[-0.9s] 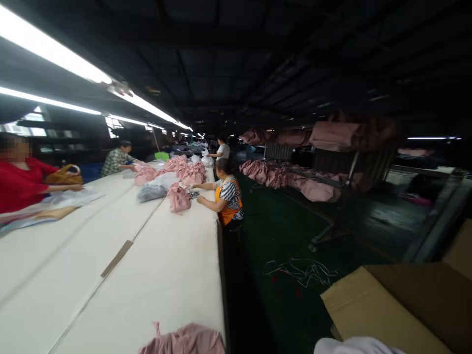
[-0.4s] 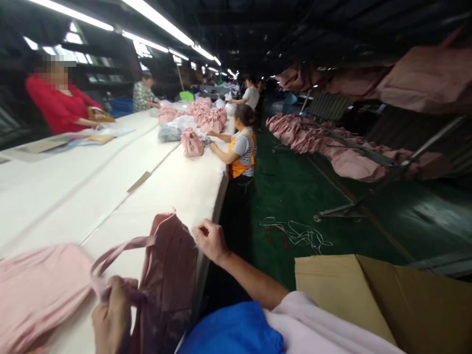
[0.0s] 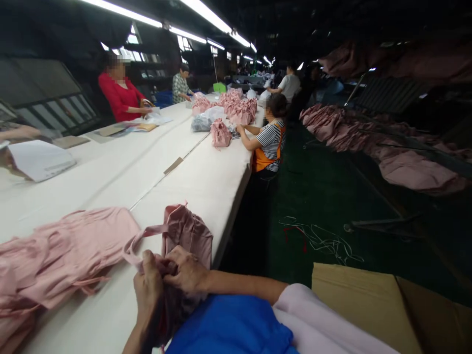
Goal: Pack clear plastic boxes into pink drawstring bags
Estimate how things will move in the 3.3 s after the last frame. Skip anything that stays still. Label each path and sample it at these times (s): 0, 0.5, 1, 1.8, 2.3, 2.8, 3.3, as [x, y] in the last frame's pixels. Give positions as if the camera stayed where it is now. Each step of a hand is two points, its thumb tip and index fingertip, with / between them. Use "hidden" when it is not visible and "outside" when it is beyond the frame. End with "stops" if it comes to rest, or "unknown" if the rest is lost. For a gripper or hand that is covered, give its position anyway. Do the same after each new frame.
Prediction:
pink drawstring bag with handles: [181, 261] [174, 264] [159, 266] [172, 289] [177, 288] [152, 275] [152, 282]
left hand: [148, 253]/[162, 262] [165, 266]/[148, 269] unknown
right hand: [160, 284]/[161, 272] [180, 249]/[186, 253] [208, 232]/[214, 236] [163, 261]/[164, 260] [183, 231]/[181, 233] [260, 281]/[260, 282] [249, 293]/[250, 295]

